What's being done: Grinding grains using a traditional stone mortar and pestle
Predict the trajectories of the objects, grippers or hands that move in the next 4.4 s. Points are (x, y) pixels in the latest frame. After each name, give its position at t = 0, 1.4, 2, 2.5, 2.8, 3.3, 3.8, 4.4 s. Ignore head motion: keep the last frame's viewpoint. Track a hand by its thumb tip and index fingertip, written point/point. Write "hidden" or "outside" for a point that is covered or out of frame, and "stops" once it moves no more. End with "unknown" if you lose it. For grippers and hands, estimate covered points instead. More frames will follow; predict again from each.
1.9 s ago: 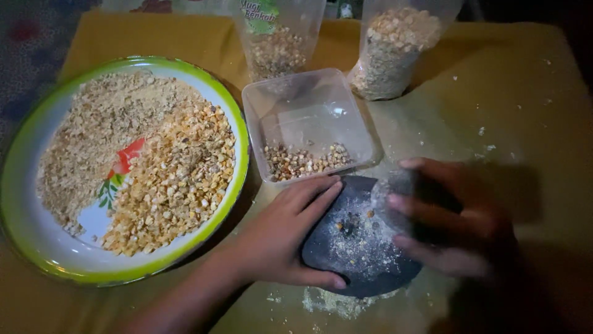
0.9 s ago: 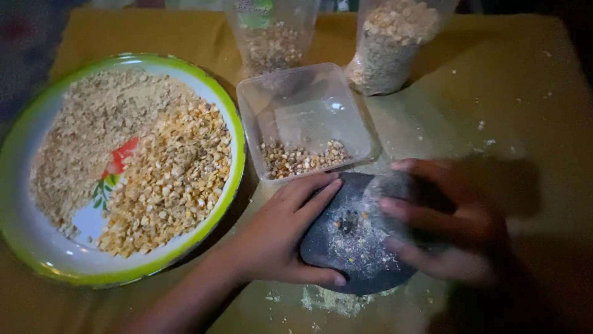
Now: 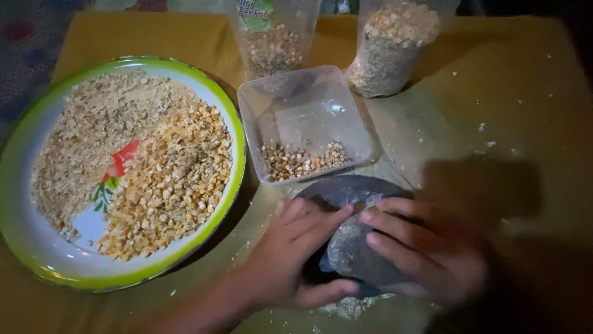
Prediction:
dark stone pestle: (367, 249) (404, 199) (393, 201) (388, 210) (409, 206) (389, 207) (380, 207) (386, 212)
left hand: (356, 291)/(351, 209) (354, 274)/(342, 192) (356, 272)/(344, 193) (354, 271)/(344, 189) (354, 271)/(341, 192) (354, 272)/(344, 192) stops
right hand: (371, 283)/(371, 237) (397, 201)/(379, 175) (387, 195)/(387, 175) (367, 215)/(368, 200) (396, 209)/(400, 190) (373, 210)/(373, 192) (363, 211)/(363, 194) (367, 213)/(371, 202)

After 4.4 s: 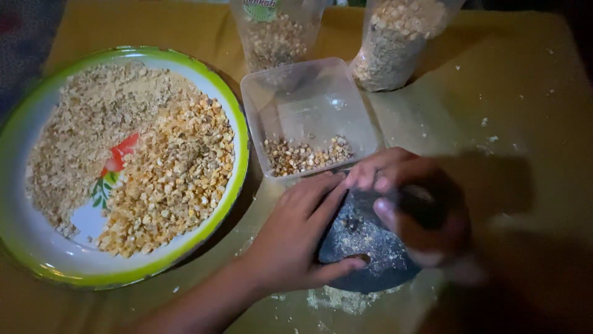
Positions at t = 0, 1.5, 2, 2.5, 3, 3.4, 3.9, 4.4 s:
dark stone pestle: (398, 202) (416, 191) (405, 201) (392, 198) (397, 199) (408, 200) (430, 183) (427, 179)
right hand: (378, 203)/(383, 192) (406, 196)/(417, 171) (385, 206)/(387, 188) (379, 205)/(380, 181) (379, 201)/(377, 182) (388, 209)/(392, 180) (423, 176)/(432, 154) (415, 171)/(427, 148)

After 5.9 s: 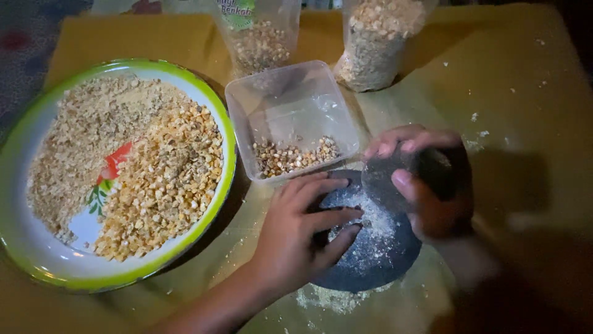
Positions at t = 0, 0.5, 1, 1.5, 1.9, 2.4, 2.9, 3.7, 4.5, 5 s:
dark stone pestle: (408, 178) (409, 178) (408, 178) (408, 178) (396, 196) (361, 183) (379, 194) (409, 184) (378, 200) (378, 207)
left hand: (360, 228)/(361, 215) (358, 231)/(354, 209) (356, 223)/(354, 223) (315, 199)/(300, 195) (179, 163)/(178, 162) (154, 169)/(162, 171) (188, 184)/(181, 185) (337, 289)/(339, 235) (338, 278)/(334, 191) (335, 278)/(330, 188)
right hand: (397, 174)/(408, 153) (398, 172)/(408, 152) (397, 172)/(409, 153) (398, 174)/(407, 154) (344, 174)/(347, 147) (272, 156)/(267, 133) (321, 174)/(321, 145) (398, 182)/(410, 160) (372, 204)/(369, 181) (383, 220)/(384, 185)

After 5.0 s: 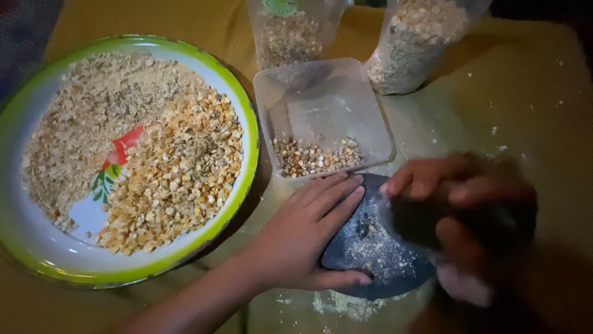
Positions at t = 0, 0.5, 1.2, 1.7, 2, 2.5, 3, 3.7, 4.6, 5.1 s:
dark stone pestle: (445, 219) (437, 228) (408, 220) (403, 222) (418, 206) (426, 199) (417, 220) (403, 220) (428, 204) (417, 232)
left hand: (366, 285)/(365, 192) (365, 284)/(364, 193) (369, 288)/(366, 195) (365, 287)/(367, 196) (365, 283)/(367, 209) (363, 282)/(369, 228) (364, 284)/(361, 196) (365, 285)/(359, 192) (368, 285)/(360, 209) (366, 285)/(358, 190)
right hand: (449, 233)/(457, 197) (430, 242)/(439, 216) (398, 224)/(400, 200) (394, 227)/(395, 199) (414, 204)/(416, 177) (426, 189)/(432, 162) (411, 223)/(409, 195) (385, 225)/(388, 199) (429, 192)/(438, 169) (385, 230)/(386, 209)

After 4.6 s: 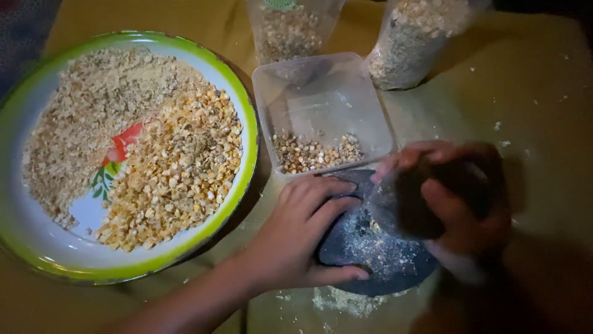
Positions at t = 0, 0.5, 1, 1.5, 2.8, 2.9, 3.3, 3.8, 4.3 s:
dark stone pestle: (426, 199) (414, 228) (402, 220) (417, 191) (425, 201) (428, 200) (437, 197) (440, 192) (449, 179)
left hand: (366, 281)/(358, 205) (364, 281)/(356, 185) (365, 277)/(357, 187) (362, 274)/(367, 221) (377, 280)/(371, 220) (376, 281)/(374, 219) (371, 266)/(372, 221) (369, 254)/(371, 210) (379, 244)/(389, 216)
right hand: (427, 187)/(436, 164) (382, 226)/(383, 204) (383, 219)/(383, 198) (417, 172)/(427, 148) (434, 192)/(442, 167) (437, 189)/(446, 165) (454, 181)/(464, 155) (455, 174)/(463, 147) (461, 162)/(462, 135)

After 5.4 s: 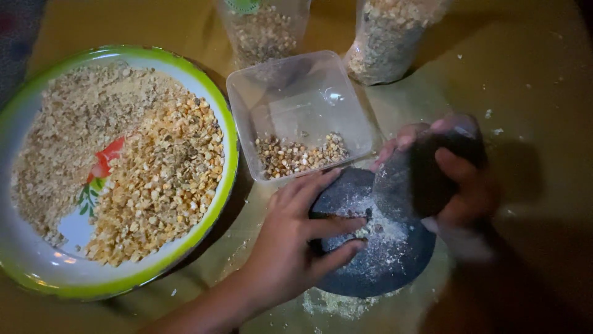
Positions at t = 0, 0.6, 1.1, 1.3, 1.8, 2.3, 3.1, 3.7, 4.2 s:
dark stone pestle: (426, 173) (425, 172) (427, 172) (426, 173) (428, 173) (428, 172) (431, 184) stops
left hand: (362, 248)/(365, 224) (350, 239)/(360, 213) (366, 248)/(371, 220) (361, 247)/(372, 229) (359, 252)/(362, 223) (362, 248)/(365, 235) (268, 192)/(269, 192) (184, 148)/(183, 152) (212, 153)/(205, 122)
right hand: (440, 158)/(437, 132) (439, 158)/(434, 133) (443, 159)/(438, 130) (442, 159)/(437, 132) (444, 156)/(437, 132) (446, 166)/(439, 132) (484, 100)/(461, 115) unknown

